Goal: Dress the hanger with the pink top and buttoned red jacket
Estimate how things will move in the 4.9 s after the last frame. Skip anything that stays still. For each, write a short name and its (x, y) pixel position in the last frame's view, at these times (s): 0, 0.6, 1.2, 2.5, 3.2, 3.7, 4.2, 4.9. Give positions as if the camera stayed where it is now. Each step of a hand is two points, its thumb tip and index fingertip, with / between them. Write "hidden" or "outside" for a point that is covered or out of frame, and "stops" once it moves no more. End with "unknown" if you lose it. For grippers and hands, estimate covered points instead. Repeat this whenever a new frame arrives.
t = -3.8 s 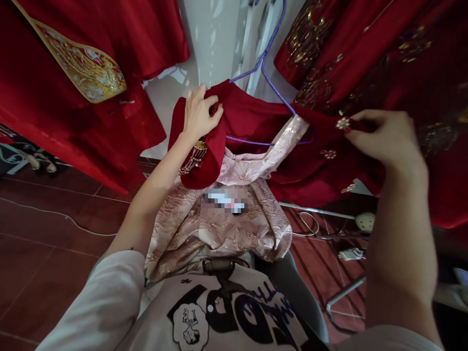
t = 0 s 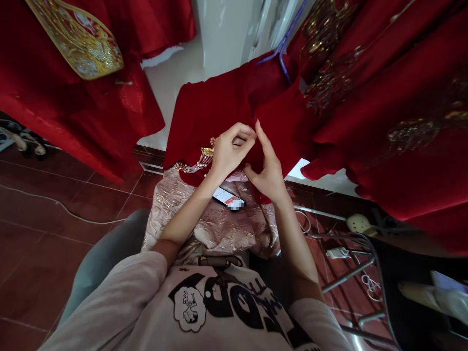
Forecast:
left hand: (251, 138)/(254, 138) (249, 134)/(249, 129) (228, 146)/(227, 141) (208, 148)/(208, 144) (214, 156)/(218, 147) (216, 151)/(220, 145) (211, 150)/(219, 146) (198, 176)/(210, 176)
right hand: (245, 164)/(253, 121) (253, 179)/(247, 151) (243, 162)/(239, 154) (216, 166)/(230, 161) (224, 153)/(228, 146) (225, 149)/(225, 146) (226, 151)/(223, 144) (234, 185)/(234, 177)

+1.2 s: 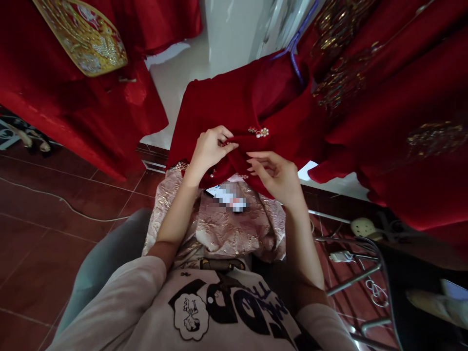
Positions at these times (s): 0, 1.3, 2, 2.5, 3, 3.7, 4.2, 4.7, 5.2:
left hand: (234, 146)/(233, 141) (213, 147)/(213, 144) (219, 156)/(223, 147) (221, 151)/(226, 144) (216, 149)/(225, 146) (202, 176)/(215, 177) (207, 179)/(220, 180) unknown
right hand: (250, 163)/(246, 155) (221, 166)/(235, 161) (230, 153)/(234, 146) (231, 149)/(231, 146) (231, 151)/(228, 143) (239, 187)/(239, 178) (235, 178)/(243, 177) (216, 175)/(227, 176) (223, 175)/(224, 176)

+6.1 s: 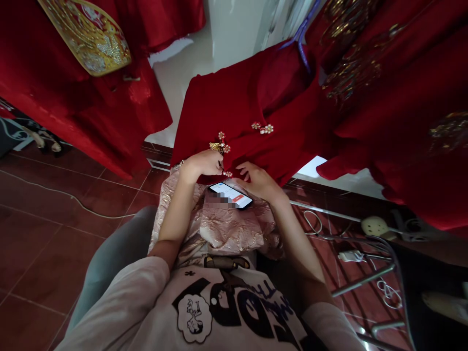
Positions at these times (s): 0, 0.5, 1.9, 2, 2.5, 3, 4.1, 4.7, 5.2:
left hand: (217, 173)/(220, 173) (219, 179)/(221, 174) (220, 173)/(217, 168) (220, 172)/(218, 167) (223, 174)/(217, 166) (232, 164)/(225, 162) (228, 141)/(228, 145) (224, 144)/(221, 151) (253, 137)/(256, 132)
right hand: (233, 181)/(234, 172) (226, 177)/(232, 177) (221, 173)/(229, 173) (221, 173)/(229, 173) (221, 173)/(230, 174) (231, 180)/(238, 178) (232, 183)/(240, 181) (232, 182)/(240, 181) (264, 171)/(273, 171)

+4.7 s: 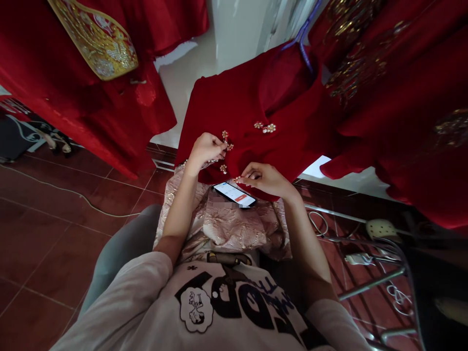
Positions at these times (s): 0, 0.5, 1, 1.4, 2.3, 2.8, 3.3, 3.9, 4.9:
red jacket with flower buttons: (252, 117) (256, 119) (266, 118) (263, 118) (270, 101) (269, 131) (244, 148) stops
pink brocade top: (225, 216) (225, 216) (225, 216) (225, 216) (225, 216) (234, 199) (233, 199) (229, 203) (229, 212)
purple wire hanger: (292, 59) (292, 59) (292, 59) (292, 59) (292, 59) (292, 59) (292, 59) (292, 59) (309, 83)
left hand: (227, 144)/(224, 150) (255, 137)/(258, 131) (270, 130)/(274, 127) (274, 133)/(278, 127) (204, 86)/(206, 60) (195, 116)/(189, 117) (214, 74)/(204, 89) (203, 131)/(200, 140) (276, 165)/(268, 168)
right hand: (234, 181)/(243, 180) (266, 169)/(275, 169) (268, 171)/(276, 171) (265, 174)/(273, 172) (286, 119)/(296, 106) (337, 109)/(335, 122) (330, 108)/(331, 107) (335, 138)/(340, 136) (308, 176)/(304, 178)

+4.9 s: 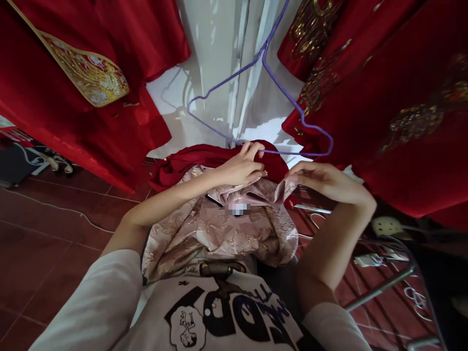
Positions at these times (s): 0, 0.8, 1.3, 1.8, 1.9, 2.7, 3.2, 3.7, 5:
red jacket with flower buttons: (216, 158) (216, 158) (216, 158) (216, 158) (216, 158) (216, 158) (216, 158) (216, 158) (195, 122)
pink brocade top: (223, 220) (223, 219) (224, 222) (224, 220) (227, 217) (224, 206) (222, 206) (221, 206) (219, 210)
purple wire hanger: (260, 102) (253, 106) (250, 109) (253, 104) (255, 105) (260, 100) (257, 98) (254, 101) (248, 99)
left hand: (261, 171)/(255, 174) (257, 168)/(251, 173) (257, 168)/(251, 172) (266, 169)/(259, 172) (271, 166)/(264, 171) (172, 100)/(177, 118) (173, 101)/(171, 122) unknown
right hand: (286, 180)/(286, 182) (334, 157)/(333, 158) (341, 153)/(346, 156) (332, 130)/(332, 128) (322, 120)/(320, 117) (313, 110)/(314, 113) (312, 110)/(314, 113) (304, 114)/(307, 118) (292, 121)/(290, 131)

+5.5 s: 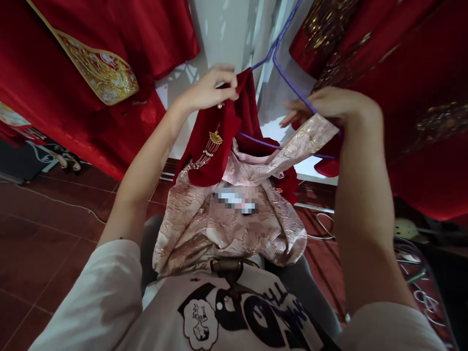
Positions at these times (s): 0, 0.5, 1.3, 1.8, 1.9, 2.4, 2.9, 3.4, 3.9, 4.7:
red jacket with flower buttons: (227, 129) (237, 124) (251, 124) (249, 126) (248, 125) (247, 124) (248, 124) (246, 124) stops
pink brocade top: (231, 210) (229, 221) stops
purple wire hanger: (272, 102) (272, 101) (275, 95) (273, 75) stops
left hand: (236, 101)/(228, 98) (223, 104)/(213, 108) (230, 108)/(229, 107) (230, 118)/(225, 114) (228, 123)/(223, 117) (256, 143)/(262, 133) (245, 145)/(249, 141) (256, 147)/(256, 146) (258, 145)/(262, 145) (246, 167)/(252, 145)
right hand: (288, 101)/(290, 107) (281, 121)/(299, 105) (312, 133)/(321, 135) (245, 133)/(254, 134) (254, 139)/(263, 135) (256, 134)/(258, 126) (257, 140)/(259, 135) (260, 141)/(258, 132) (261, 141)/(260, 127) (280, 157)/(281, 162)

